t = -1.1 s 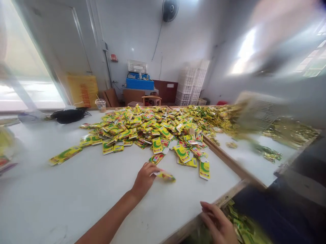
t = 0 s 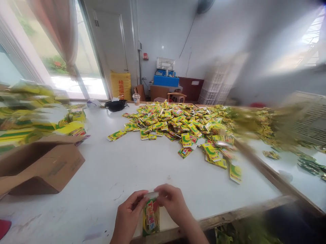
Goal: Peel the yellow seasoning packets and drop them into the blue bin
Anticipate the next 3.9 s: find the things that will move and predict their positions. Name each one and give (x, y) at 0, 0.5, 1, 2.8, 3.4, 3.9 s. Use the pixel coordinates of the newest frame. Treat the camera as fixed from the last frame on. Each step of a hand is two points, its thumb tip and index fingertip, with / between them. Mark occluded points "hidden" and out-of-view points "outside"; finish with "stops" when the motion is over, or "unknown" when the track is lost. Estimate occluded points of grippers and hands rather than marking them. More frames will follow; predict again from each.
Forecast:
small yellow-green packet box: (185, 152) (185, 152) (185, 152) (182, 171) (159, 207) (156, 204)
left hand: (148, 197)/(147, 191) (151, 196)/(154, 194) (153, 196)/(154, 193) (188, 173)/(181, 159) (162, 200)/(159, 188) unknown
right hand: (158, 198)/(156, 192) (158, 194)/(156, 196) (160, 195)/(157, 197) (225, 203)/(223, 199) (166, 196)/(167, 194) (164, 193)/(161, 188)

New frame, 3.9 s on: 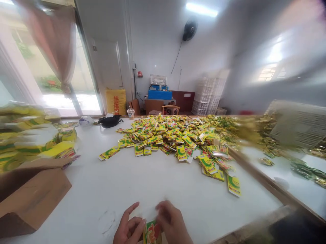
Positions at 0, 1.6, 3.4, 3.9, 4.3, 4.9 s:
small yellow-green packet box: (152, 232) (158, 243) hidden hidden hidden hidden
small yellow-green packet box: (182, 153) (182, 153) (167, 229) (164, 240) outside (165, 242)
right hand: (160, 217)/(156, 211) (162, 236)/(160, 225) (175, 218)/(179, 212) (173, 229)/(170, 215) (174, 234)/(173, 220) (167, 217)/(165, 217)

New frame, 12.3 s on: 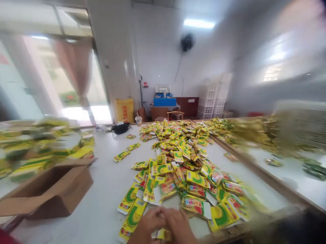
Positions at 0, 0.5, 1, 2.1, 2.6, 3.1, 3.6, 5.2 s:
small yellow-green packet box: (163, 235) (162, 218) (159, 229) (163, 230) (164, 231) (163, 231) (166, 226) (185, 217)
left hand: (159, 236)/(171, 223) (154, 208)/(155, 204) (157, 214)/(157, 220) (161, 226)/(163, 211) (159, 230)/(163, 219) (159, 234)/(164, 224) (165, 223)/(169, 210) (149, 214)/(150, 205)

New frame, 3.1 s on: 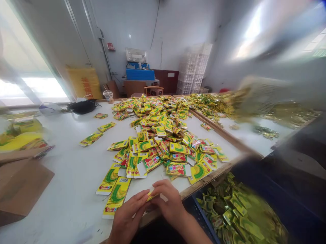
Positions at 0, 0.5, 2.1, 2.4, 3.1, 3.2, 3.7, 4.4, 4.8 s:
small yellow-green packet box: (150, 202) (153, 196) (171, 184) hidden hidden hidden hidden hidden hidden
small yellow-green packet box: (117, 197) (117, 197) (120, 196) (129, 200) (150, 198) (151, 199) (156, 194) (155, 200) (154, 202)
left hand: (147, 205)/(151, 196) (152, 194)/(154, 183) (134, 191)/(134, 182) (125, 200)/(126, 195) (143, 192)/(141, 183) (143, 191)/(142, 182) (146, 192)/(148, 182) (149, 184)/(150, 184) (149, 195)/(153, 186)
right hand: (156, 199)/(152, 196) (156, 189)/(154, 193) (178, 179)/(178, 177) (180, 188)/(173, 175) (153, 193)/(149, 178) (154, 193)/(149, 179) (157, 186)/(155, 179) (152, 180)/(152, 181) (154, 188)/(151, 186)

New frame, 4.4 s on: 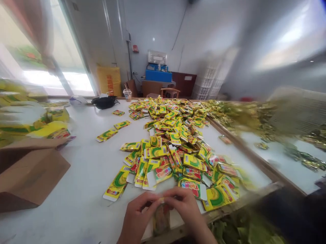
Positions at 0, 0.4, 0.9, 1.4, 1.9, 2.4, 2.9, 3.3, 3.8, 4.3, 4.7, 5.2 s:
small yellow-green packet box: (161, 174) (161, 174) (162, 176) (155, 210) (165, 207) (153, 215) (150, 224) (148, 218) (150, 220) (151, 220) (152, 221) hidden
small yellow-green packet box: (193, 188) (193, 188) (193, 188) (193, 188) (193, 188) (193, 188) (193, 188) (193, 188) (193, 188) (193, 188) (193, 188) (192, 182)
left hand: (159, 201)/(160, 200) (158, 214)/(164, 204) (154, 184)/(157, 171) (146, 206)/(144, 192) (162, 200)/(163, 189) (148, 213)/(150, 198) (145, 211)/(146, 200) (145, 209)/(149, 198) (148, 204)/(149, 196) (148, 206)/(152, 201) (147, 222)/(152, 211) (193, 191)/(202, 175)
right hand: (163, 197)/(163, 197) (165, 208)/(162, 205) (262, 218)/(257, 214) (155, 202)/(160, 193) (170, 199)/(171, 196) (163, 204)/(163, 192) (159, 210)/(153, 205) (155, 204)/(148, 198) (152, 199)/(153, 198) (156, 203)/(154, 203) (155, 214)/(148, 212) (249, 225)/(245, 221)

